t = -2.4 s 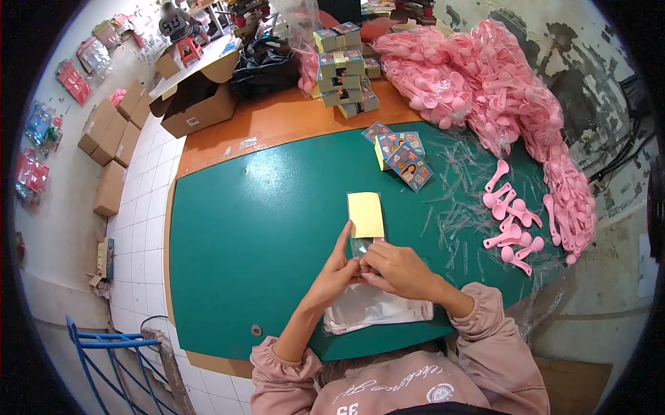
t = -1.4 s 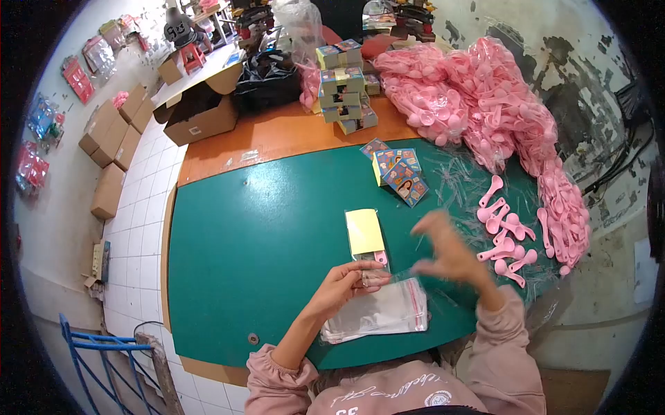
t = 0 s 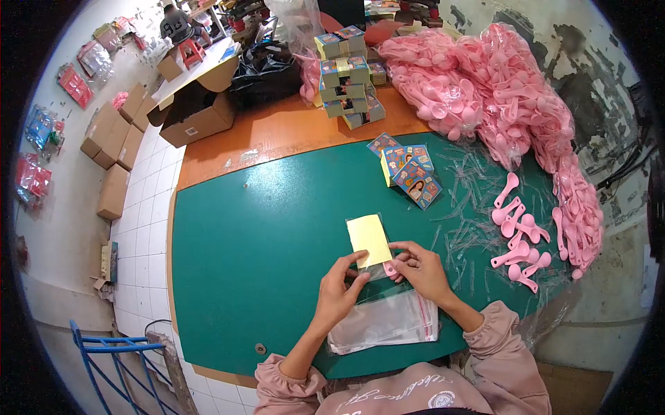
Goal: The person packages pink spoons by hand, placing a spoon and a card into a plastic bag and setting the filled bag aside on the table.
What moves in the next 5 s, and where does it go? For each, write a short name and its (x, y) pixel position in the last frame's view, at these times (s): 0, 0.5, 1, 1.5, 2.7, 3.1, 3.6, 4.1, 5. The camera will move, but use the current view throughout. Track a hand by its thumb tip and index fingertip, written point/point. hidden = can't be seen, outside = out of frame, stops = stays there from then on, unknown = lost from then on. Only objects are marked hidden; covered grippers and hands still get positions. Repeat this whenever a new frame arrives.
clear bag packed with card and spoon: (371, 246) (255, 237) stops
clear plastic bag: hidden (389, 303) (391, 292) (393, 293) (376, 305) (364, 281) (378, 283) (385, 293) (389, 308)
pink plastic spoon: (507, 189) (513, 183) (524, 175) (425, 267) (390, 325) (359, 312) (369, 309) (372, 311) (381, 320)
printed card with yellow back: (418, 185) (418, 185) (418, 185) (418, 185) (418, 185) (416, 186) (423, 259) (424, 277) (407, 292)
left hand: (364, 275)/(361, 255) (378, 295)/(373, 276) (394, 291)/(387, 283) (394, 288)/(392, 278) (365, 305)/(390, 307) (352, 271)/(371, 274) (379, 271)/(390, 277) (390, 274)/(395, 281) (403, 289)/(394, 243)
right hand: (395, 262)/(392, 248) (500, 189)/(508, 182) (523, 189)/(521, 185) (458, 245)/(452, 239) (486, 191)/(481, 179) (434, 195)/(442, 188) (445, 238)/(437, 231) (444, 261)/(436, 251) (405, 298)/(397, 280)

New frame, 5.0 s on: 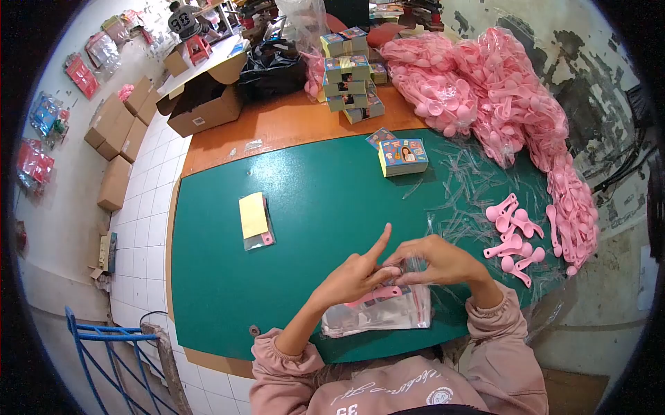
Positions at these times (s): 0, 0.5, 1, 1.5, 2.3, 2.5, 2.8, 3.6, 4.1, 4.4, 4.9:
clear plastic bag: (382, 287) (387, 259) (362, 215) (362, 217) (365, 221) (367, 224) (368, 222) (355, 225) (226, 229) stops
pink plastic spoon: (374, 296) (383, 266) (372, 232) hidden hidden hidden hidden hidden hidden hidden hidden
printed card with yellow back: (400, 272) (387, 252) (359, 206) (360, 208) (364, 212) (365, 215) (367, 217) (355, 219) (225, 224) stops
clear plastic bag: hidden hidden hidden hidden hidden hidden hidden hidden (394, 299) (389, 298) (382, 284)
pink plastic spoon: (499, 207) (499, 207) (499, 207) (499, 207) (499, 207) (499, 207) (499, 207) (499, 207) (497, 206) (492, 194) (439, 262)
pink plastic spoon: (506, 218) (506, 218) (506, 218) (506, 218) (506, 218) (506, 218) (506, 218) (506, 218) (506, 218) (495, 204) (496, 208)
left hand: (396, 270)/(389, 226) (357, 271)/(358, 242) (347, 243)/(342, 230) (345, 248)/(340, 229) (351, 249)/(364, 248) (349, 254)/(357, 244) (361, 256)/(359, 252) (343, 244)/(336, 225) (391, 291)/(390, 275) (391, 284)/(388, 273) (384, 273)/(378, 268)
right hand: (398, 277)/(391, 260) (409, 255)/(409, 251) (378, 262)/(371, 246) (357, 266)/(359, 258) (383, 262)/(381, 240) (383, 250)/(384, 242) (384, 244)/(387, 241) (409, 233)/(404, 222) (514, 206)/(511, 192) (515, 200)/(516, 194) (464, 236)/(464, 223)

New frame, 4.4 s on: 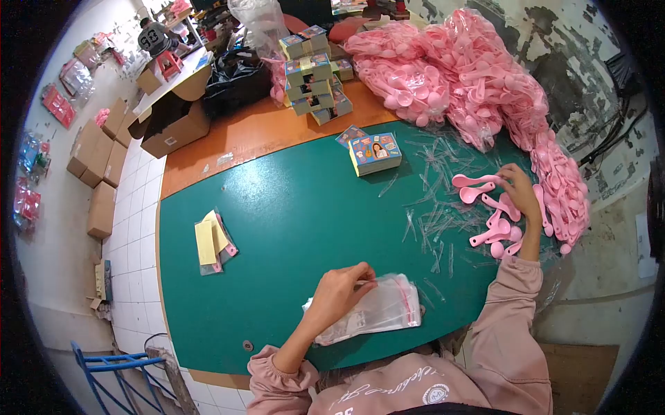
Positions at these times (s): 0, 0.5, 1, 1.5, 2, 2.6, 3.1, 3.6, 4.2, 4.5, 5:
clear plastic bag: (374, 301) (365, 288) (360, 285) (364, 274) (356, 275) (328, 250) (346, 249) (367, 270) (367, 243) (339, 224) (341, 226)
pink plastic spoon: (473, 181) (418, 261) (389, 252) (375, 265) (363, 278) (324, 273) (337, 270) (360, 282) (361, 251) hidden hidden
printed card with yellow back: (375, 149) (375, 149) (375, 149) (375, 149) (375, 149) (382, 141) (368, 218) (377, 256) (363, 236) (335, 218) (336, 218)
left hand: (375, 287)/(370, 276) (365, 277)/(359, 272) (360, 269)/(358, 257) (360, 266)/(369, 264) (343, 264)/(364, 262) (302, 240)/(323, 234) (333, 230)/(347, 230) (365, 258)/(351, 216) (337, 264)/(333, 237) (334, 254)/(316, 236) (346, 264)/(328, 239)
right hand: (498, 184)/(498, 178) (442, 232)/(441, 219) (421, 236)/(420, 223) (394, 243)/(395, 228) (446, 183)/(436, 187) (390, 137)/(398, 127) (394, 189)/(388, 180) (368, 265)/(372, 251) (378, 237)/(385, 234) (361, 268)/(349, 251) (376, 267)/(367, 258)

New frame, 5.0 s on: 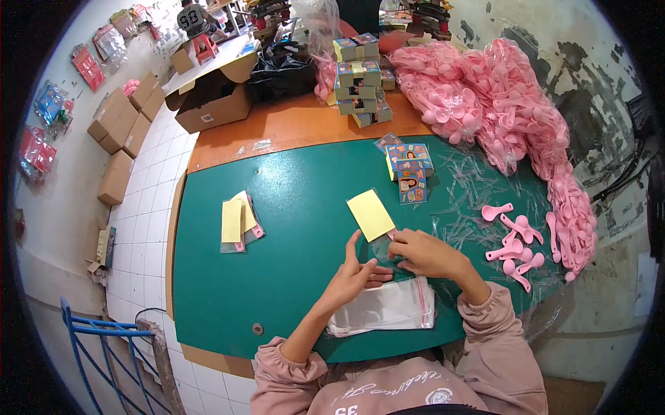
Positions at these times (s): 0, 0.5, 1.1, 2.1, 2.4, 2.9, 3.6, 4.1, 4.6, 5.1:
clear plastic bag: (374, 223) (373, 223) (372, 225) (370, 225) (371, 231) (371, 229) (270, 209) stops
printed card with yellow back: (371, 215) (370, 214) (370, 217) (369, 216) (369, 222) (368, 224) (266, 205) stops
pink plastic spoon: (496, 211) (496, 211) (496, 211) (496, 211) (496, 211) (496, 211) (496, 211) (491, 200) (490, 193) (491, 190)
left hand: (374, 259)/(358, 234) (368, 256)/(358, 234) (369, 260)/(364, 237) (361, 254)/(370, 246) (372, 262)/(369, 251) (367, 254)/(360, 254) (295, 244)/(288, 229) (396, 285)/(392, 276) (390, 282)/(383, 276) (395, 290)/(391, 282)
right hand: (400, 266)/(394, 256) (391, 270)/(388, 258) (379, 278)/(381, 269) (389, 257)/(391, 239) (390, 253)/(390, 248) (393, 238)/(397, 237) (503, 208)/(497, 198) (506, 211)/(509, 202) (500, 212)/(502, 205) (511, 193)/(510, 195)

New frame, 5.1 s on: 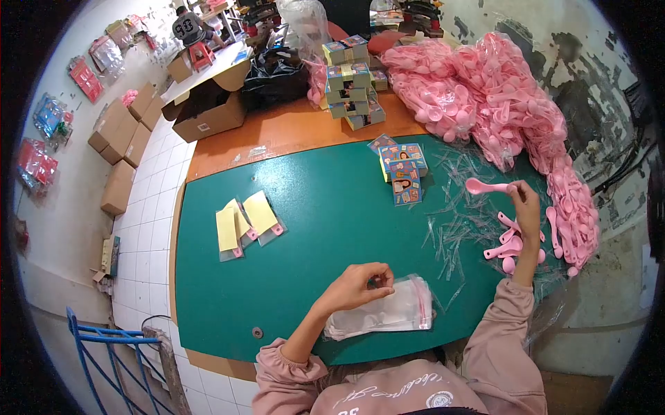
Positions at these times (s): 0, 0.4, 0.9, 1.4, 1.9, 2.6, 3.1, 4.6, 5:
clear plastic bag: (379, 298) (385, 299) (380, 283) (377, 280) (364, 255) (357, 259) (360, 266) (369, 287) (372, 283)
pink plastic spoon: (486, 187) (424, 271) (415, 248) (391, 267) (358, 274) (348, 279) (350, 281) (363, 297) (366, 293)
printed card with yellow back: (405, 184) (405, 184) (405, 184) (405, 184) (405, 184) (412, 149) (392, 232) (391, 270) (381, 270)
left hand: (390, 292)/(386, 284) (389, 316)/(389, 310) (380, 272)/(378, 259) (384, 266)/(391, 258) (358, 233)/(377, 238) (350, 236)/(368, 238) (355, 241)/(371, 243) (379, 267)/(372, 226) (372, 278)/(364, 234)
right hand: (507, 189)/(507, 191) (440, 246)/(442, 242) (444, 230)/(448, 220) (405, 244)/(408, 230) (402, 206)/(403, 203) (431, 148)/(432, 142) (407, 218)/(383, 206) (385, 278)/(377, 260) (389, 267)/(383, 258)

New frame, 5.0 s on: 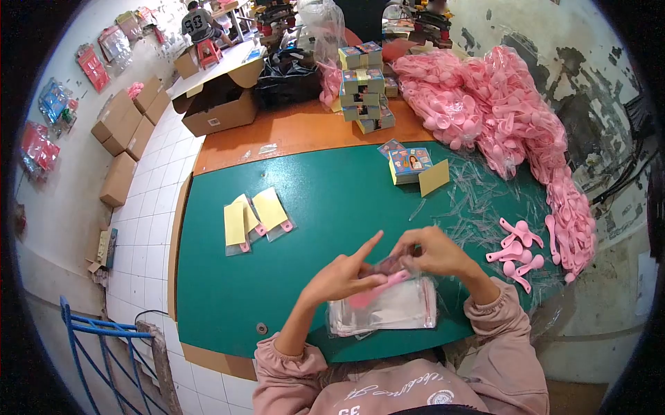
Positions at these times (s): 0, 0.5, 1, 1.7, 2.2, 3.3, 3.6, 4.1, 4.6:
clear plastic bag: (382, 280) (403, 255) (369, 233) (369, 232) (370, 242) (372, 238) (370, 237) (369, 237) (241, 227)
pink plastic spoon: (376, 289) (390, 263) hidden hidden hidden hidden hidden hidden hidden
printed card with yellow back: (391, 268) (397, 249) (368, 223) (368, 225) (369, 230) (372, 230) (369, 230) (368, 229) (238, 222)
left hand: (382, 275)/(375, 232) (358, 259)/(353, 223) (361, 265)/(349, 235) (359, 268)/(352, 234) (366, 271)/(385, 259) (373, 269)/(369, 262) (366, 263)/(359, 261) (365, 264)/(358, 249) (258, 238)/(248, 227)
right hand: (400, 264)/(393, 256) (410, 247)/(409, 242) (379, 274)/(379, 262) (372, 286)/(374, 278) (457, 233)/(455, 215) (394, 261)/(395, 255) (393, 249)/(395, 249) (390, 247)/(389, 239) (523, 178)/(526, 172)

